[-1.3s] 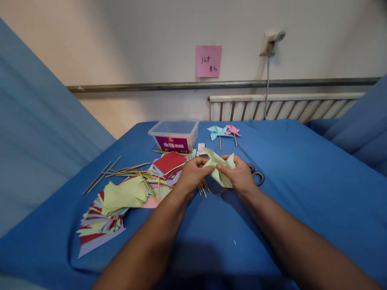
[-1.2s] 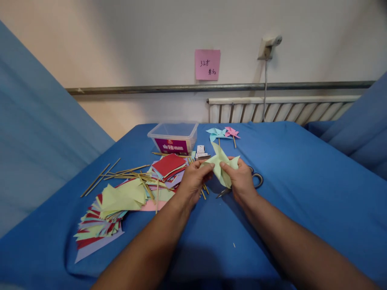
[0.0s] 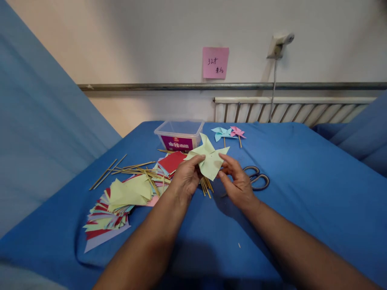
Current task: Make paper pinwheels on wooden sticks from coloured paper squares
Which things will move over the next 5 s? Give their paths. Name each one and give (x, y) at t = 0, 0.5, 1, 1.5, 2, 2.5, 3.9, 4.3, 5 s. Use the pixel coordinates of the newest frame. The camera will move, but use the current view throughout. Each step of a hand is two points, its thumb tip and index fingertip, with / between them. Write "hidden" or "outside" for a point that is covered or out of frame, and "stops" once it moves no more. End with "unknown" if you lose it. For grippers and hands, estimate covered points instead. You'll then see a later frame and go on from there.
light green paper pinwheel: (209, 156) (216, 160) (219, 162) (221, 162) (221, 163) (221, 162) (203, 155) stops
left hand: (207, 157)/(207, 152) (216, 161)/(214, 158) (219, 163)/(218, 160) (222, 165)/(221, 160) (223, 165)/(221, 161) (222, 166)/(221, 160) (205, 156)/(203, 154) stops
right hand: (221, 173)/(221, 156) (221, 168)/(221, 170) (222, 167)/(222, 169) (224, 165)/(225, 169) (223, 166)/(225, 171) (223, 167)/(225, 171) (210, 165)/(207, 161) (212, 165)/(210, 164) (212, 162)/(213, 164)

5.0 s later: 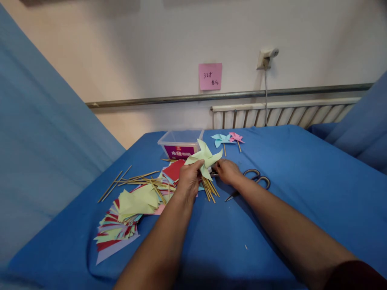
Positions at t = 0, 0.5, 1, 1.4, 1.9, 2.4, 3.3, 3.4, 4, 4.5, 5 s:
light green paper pinwheel: (205, 159) (206, 158) (205, 158) (205, 158) (207, 158) (209, 160) (212, 162) stops
left hand: (206, 161)/(204, 158) (207, 161)/(205, 159) (207, 160)/(205, 157) (206, 160)/(204, 158) (209, 161)/(207, 158) (211, 162)/(208, 160) (214, 164)/(212, 161) stops
right hand: (215, 167)/(215, 169) (222, 173)/(225, 179) unknown

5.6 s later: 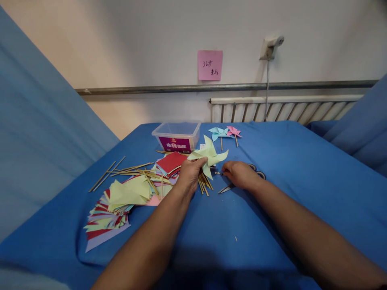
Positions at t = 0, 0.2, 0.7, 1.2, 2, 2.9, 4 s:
light green paper pinwheel: (209, 156) (209, 156) (209, 157) (209, 156) (218, 160) (219, 158) (223, 159)
small metal thumbtack: hidden hidden hidden (217, 173) (220, 163) hidden hidden
left hand: (210, 158)/(209, 156) (210, 159)/(209, 156) (211, 159)/(210, 157) (210, 158)/(208, 156) (221, 164)/(219, 160) (220, 165)/(219, 162) (220, 167)/(219, 165)
right hand: (226, 172)/(222, 173) (225, 173)/(224, 175) (225, 173)/(224, 175) (222, 171)/(221, 172) (226, 164)/(223, 165) (226, 165)/(223, 165) (222, 165)/(223, 156)

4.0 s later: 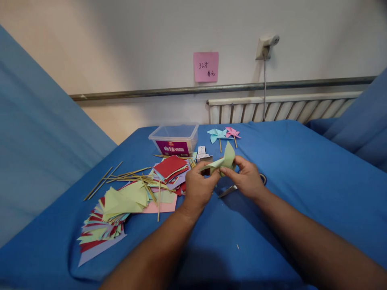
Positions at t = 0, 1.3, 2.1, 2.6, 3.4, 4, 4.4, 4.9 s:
light green paper pinwheel: (221, 163) (220, 165) (221, 166) (221, 165) (221, 162) (216, 157) (211, 156) (218, 171)
left hand: (219, 171)/(218, 169) (221, 170)/(219, 172) (222, 171)/(221, 168) (223, 169)/(218, 173) (222, 169)/(217, 167) (225, 171)/(223, 160) (214, 163)/(214, 158) (221, 171)/(219, 172)
right hand: (221, 169)/(222, 159) (221, 170)/(220, 163) (222, 170)/(220, 164) (222, 168)/(222, 163) (223, 165)/(223, 162) (225, 169)/(220, 163) (219, 177)/(212, 163) (222, 168)/(222, 163)

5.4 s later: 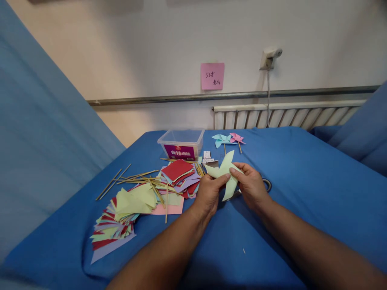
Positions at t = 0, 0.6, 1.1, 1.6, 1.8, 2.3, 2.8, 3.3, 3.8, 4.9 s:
light green paper pinwheel: (227, 172) (226, 172) (201, 158) (196, 156) (194, 155) (194, 153) (214, 162) (215, 162) (201, 159) (214, 164)
thin wooden stick: hidden hidden (210, 185) (211, 183) (213, 183) (216, 198) (229, 208) (234, 211) (225, 202) (227, 198)
left hand: (232, 175)/(229, 168) (233, 174)/(230, 170) (205, 159)/(203, 158) (197, 157)/(195, 155) (196, 156)/(194, 155) (197, 156)/(195, 154) (217, 163)/(215, 164) (218, 164)/(216, 164) (203, 159)/(201, 160) (219, 167)/(216, 168)
right hand: (231, 169)/(232, 165) (231, 169)/(233, 166) (217, 188)/(215, 182) (221, 192)/(217, 188) (225, 191)/(220, 189) (223, 214)/(215, 207) (216, 193)/(218, 194) (218, 190)/(220, 191) (219, 188)/(220, 189) (223, 178)/(224, 182)

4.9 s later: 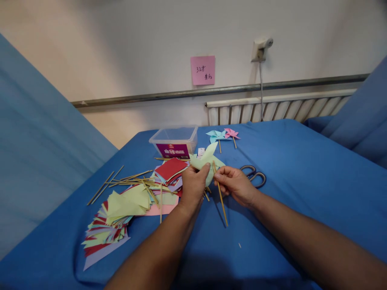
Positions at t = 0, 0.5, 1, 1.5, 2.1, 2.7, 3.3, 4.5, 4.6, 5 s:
light green paper pinwheel: (207, 162) (208, 161) (209, 162) (209, 162) (211, 162) (210, 162) (214, 166) (220, 171) stops
thin wooden stick: (220, 195) (220, 192) (219, 191) (219, 191) (219, 188) (218, 189) (217, 195) (222, 203) (223, 201) (223, 200)
left hand: (212, 164)/(210, 165) (213, 166)/(212, 170) (214, 166)/(212, 171) (214, 166)/(212, 172) (217, 168)/(215, 172) (216, 169)/(215, 170) (219, 169)/(217, 166) (226, 174)/(223, 169) stops
right hand: (216, 176)/(217, 179) (215, 176)/(218, 177) (215, 177)/(219, 177) (214, 176)/(219, 179) (213, 173)/(221, 178) (211, 174)/(219, 178) (228, 160)/(229, 158) (225, 167)/(225, 169) stops

